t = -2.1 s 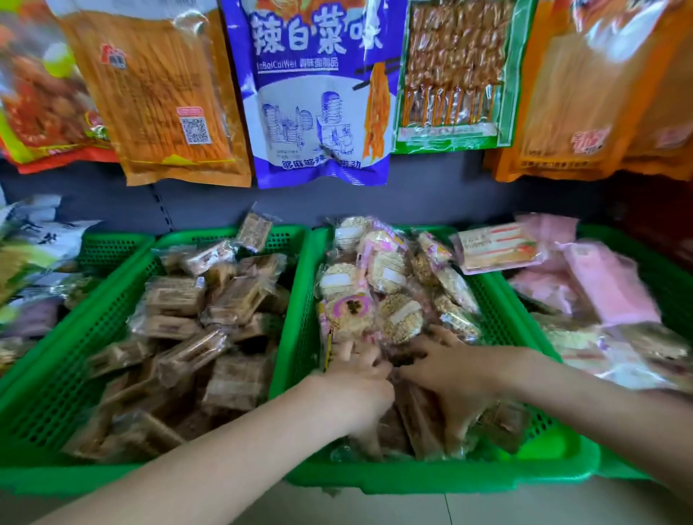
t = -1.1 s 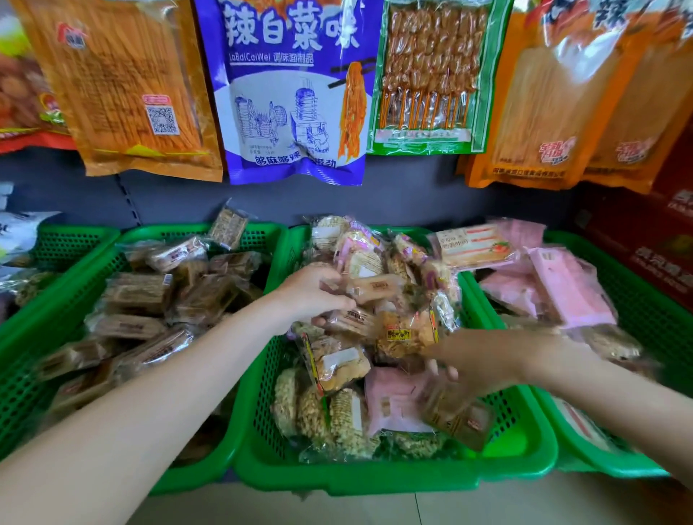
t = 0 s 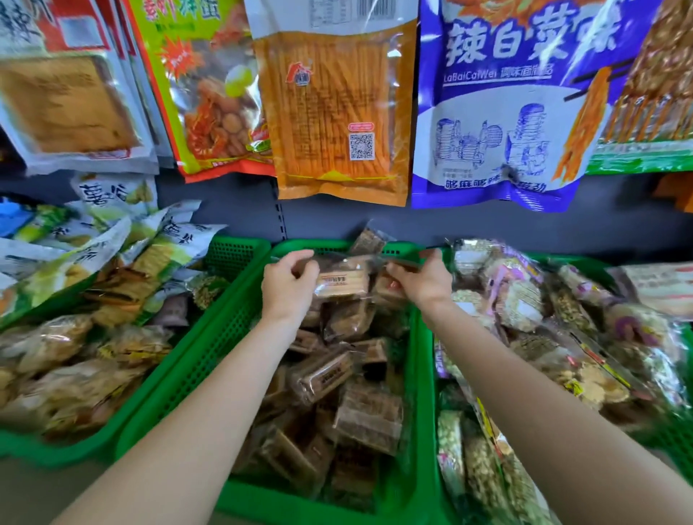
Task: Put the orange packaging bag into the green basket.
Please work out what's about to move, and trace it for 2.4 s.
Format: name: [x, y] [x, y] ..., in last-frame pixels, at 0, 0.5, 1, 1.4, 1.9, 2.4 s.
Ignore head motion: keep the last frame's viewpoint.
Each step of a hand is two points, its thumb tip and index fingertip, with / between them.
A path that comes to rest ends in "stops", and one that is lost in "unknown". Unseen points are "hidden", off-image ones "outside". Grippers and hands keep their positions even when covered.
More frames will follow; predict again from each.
brown wrapped biscuit pack: [341, 284] [343, 304] [330, 320] [330, 320] hidden hidden
brown biscuit pack with tan label: [392, 284] [392, 318] stops
brown wrapped biscuit pack: hidden hidden hidden [608, 417] [383, 274] [352, 284]
clear bag of orange crisps: [590, 379] [590, 379] [591, 364] [561, 359] [555, 367] hidden
left hand: [310, 260]/[314, 250] [344, 292]/[360, 274] [569, 438]/[614, 406] [575, 435]/[573, 351] [390, 292]/[369, 246] [335, 308]/[337, 270]
right hand: [391, 263]/[418, 254] [437, 312]/[426, 280] [622, 433]/[583, 397] [618, 449]/[610, 424] [497, 313]/[488, 298] [422, 359]/[393, 319]

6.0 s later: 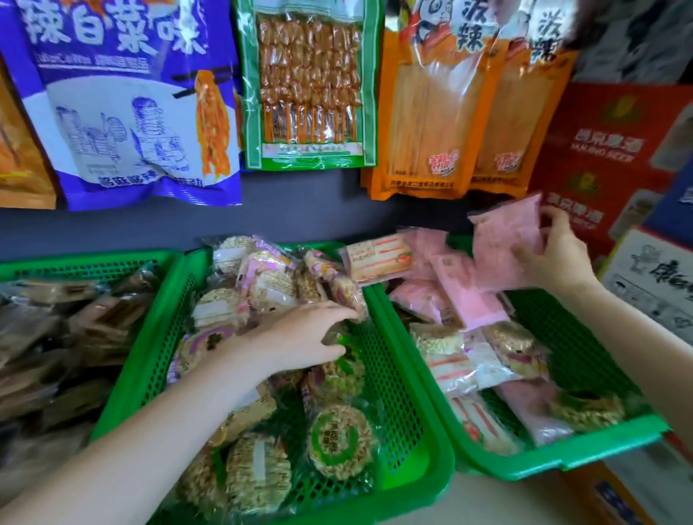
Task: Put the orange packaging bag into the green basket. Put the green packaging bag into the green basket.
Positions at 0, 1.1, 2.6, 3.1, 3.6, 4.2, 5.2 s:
pink sandwich cake pack: [507, 242] [519, 304] stops
clear bag of yellow crisps with white label: [244, 411] [244, 411] [244, 411] [226, 390] [106, 354] outside hidden
clear bag of orange crisps: hidden [282, 342] [282, 342] [294, 336] [109, 346] outside hidden
round grain cake with green label: [587, 408] [591, 405] [312, 461] stops
round rice cake with purple label: [436, 341] [454, 339] [252, 433] stops
left hand: [349, 351]/[362, 313] [456, 352]/[454, 321] unknown
right hand: [514, 248]/[537, 209] [553, 415]/[540, 374] [328, 324]/[313, 303] [272, 336]/[283, 285] [32, 360]/[95, 314] outside [434, 314]/[426, 312]

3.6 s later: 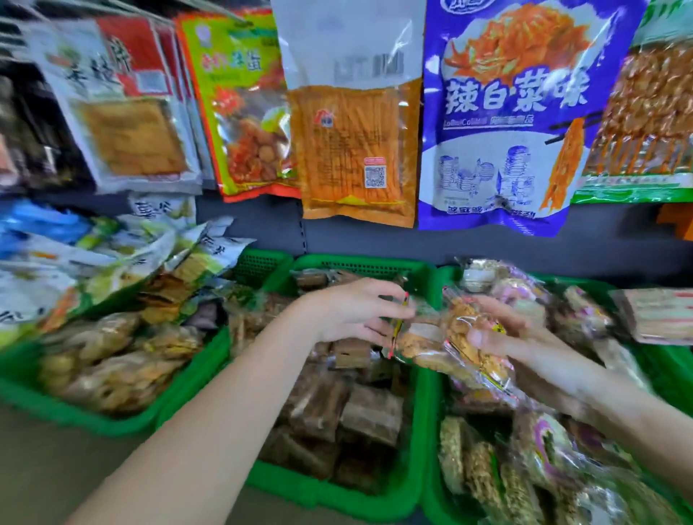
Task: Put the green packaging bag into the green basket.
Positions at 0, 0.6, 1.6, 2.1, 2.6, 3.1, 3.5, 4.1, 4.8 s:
clear bag of yellow crisps with white label: [420, 341] [166, 354] hidden hidden hidden hidden hidden hidden hidden
clear bag of orange crisps: [476, 341] [210, 273] hidden hidden hidden hidden hidden hidden hidden
round grain cake in clear wrapper: hidden hidden hidden [598, 356] [662, 360] [606, 448] stops
left hand: [415, 314]/[416, 311] [166, 347]/[182, 343] [577, 374]/[579, 342] [520, 413]/[515, 374] [514, 356]/[509, 331] [486, 353]/[487, 309] [484, 373]/[486, 354] [544, 340]/[550, 318] outside
right hand: [462, 340]/[448, 312] [189, 270]/[220, 248] outside [582, 414]/[549, 342] [665, 353]/[620, 312] [539, 382]/[521, 331] [550, 409]/[529, 353] outside/[683, 329] outside

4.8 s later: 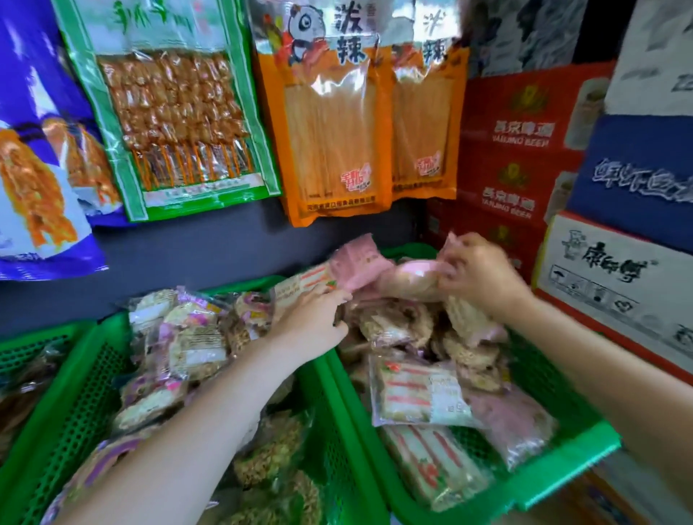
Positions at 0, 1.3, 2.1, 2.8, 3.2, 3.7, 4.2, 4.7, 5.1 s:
pink sandwich cake pack: [468, 303] [494, 402] stops
pink sandwich cake pack: [412, 279] [457, 420] stops
round rice cake with white label: hidden [392, 336] [376, 338] [349, 304] [289, 332] [138, 380] [134, 396] stops
round rice cake with purple label: hidden [420, 324] [420, 324] [410, 330] [371, 261] [237, 382] [252, 378] [268, 375] [268, 375]
pink sandwich cake pack: hidden hidden [472, 298] hidden hidden hidden [420, 301] [487, 288] [499, 322]
left hand: [343, 320]/[353, 289] [382, 321]/[370, 307] [379, 336]/[370, 310] [344, 298]/[330, 268] [279, 315]/[256, 301] [119, 370]/[99, 349] [293, 346]/[296, 308] [382, 351]/[383, 311] [388, 329]/[391, 311]
right hand: [437, 272]/[440, 266] [464, 314]/[439, 315] [474, 311]/[447, 290] [414, 317]/[417, 281] [374, 238]/[393, 220] [250, 345]/[248, 316] [398, 290]/[406, 280] [492, 251]/[488, 247] [466, 315]/[456, 315]

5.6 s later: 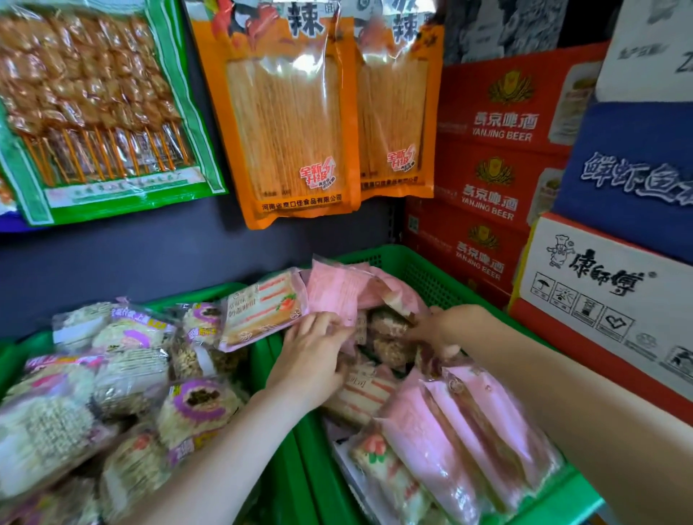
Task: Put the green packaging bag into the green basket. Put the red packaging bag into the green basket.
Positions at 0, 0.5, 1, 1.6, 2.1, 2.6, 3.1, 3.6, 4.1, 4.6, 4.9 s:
round rice cake with purple label: [436, 360] [438, 359] [348, 316] [322, 303] [325, 304] [328, 305] [228, 294] [125, 364] [169, 367] [213, 371] [213, 371]
round rice cake in clear wrapper: [392, 349] [392, 349] [392, 349] [392, 349] [389, 343] [390, 326] [359, 276] [193, 325] stops
pink sandwich cake pack: [395, 290] [395, 290] [395, 290] [409, 332] [436, 442] [436, 442] [436, 442] [436, 442] [436, 442] [447, 441] [440, 426]
pink sandwich cake pack: hidden hidden hidden hidden hidden hidden [304, 336] [304, 336] [332, 334] [491, 311] [517, 391]
left hand: [347, 355]/[360, 315] [358, 359]/[364, 312] [362, 331]/[327, 296] [334, 318]/[303, 290] [337, 321]/[306, 294] [338, 320]/[309, 291] [239, 314]/[194, 281] [139, 409]/[123, 316] [302, 366]/[292, 336] [454, 421]/[408, 371] [439, 437]/[402, 354]
right hand: [441, 353]/[403, 338] [445, 356]/[415, 314] [350, 277]/[351, 275] [405, 305]/[398, 304] [388, 315]/[385, 319] [395, 345]/[391, 312] [376, 266]/[372, 259] [235, 376]/[205, 343] [372, 331]/[338, 297] [461, 298]/[480, 290] [464, 354]/[457, 350]

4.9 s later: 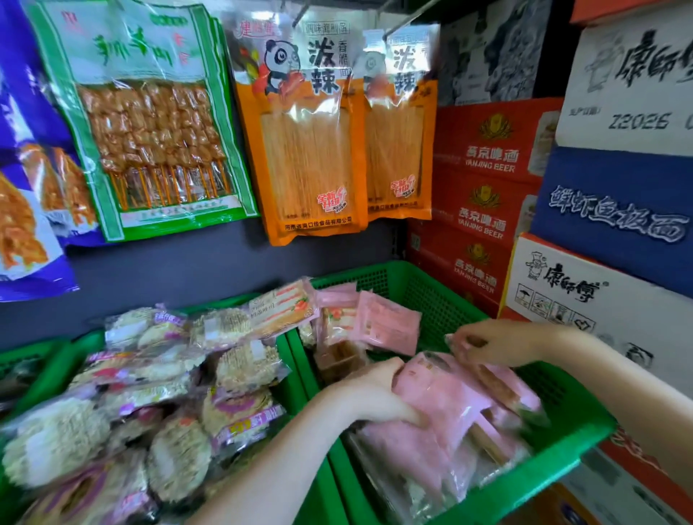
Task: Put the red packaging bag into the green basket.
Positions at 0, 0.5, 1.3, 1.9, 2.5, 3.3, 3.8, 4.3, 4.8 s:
pink sandwich cake pack: [433, 409] [388, 277] [410, 267] [402, 349] [418, 371] [397, 345] [397, 345] [397, 345] hidden
pink sandwich cake pack: [496, 379] [477, 386] [477, 386] [477, 386] [477, 386] [477, 386] [477, 386] [477, 386] hidden
brown wrapped biscuit pack: [340, 360] [340, 360] [340, 360] [340, 360] [340, 360] [339, 356] [349, 324] [334, 295] outside
left hand: [433, 419]/[403, 354] [394, 276]/[370, 269] [367, 294]/[354, 268] [328, 357]/[330, 339] [350, 347]/[353, 324] [339, 366]/[330, 349] [344, 332]/[338, 333] [251, 349]/[259, 336] outside
right hand: [455, 352]/[450, 350] [392, 273]/[411, 261] [413, 282]/[428, 245] [354, 323]/[362, 285] [398, 357]/[404, 365] [359, 296]/[358, 289] [359, 338]/[343, 306] [325, 277]/[341, 261] outside

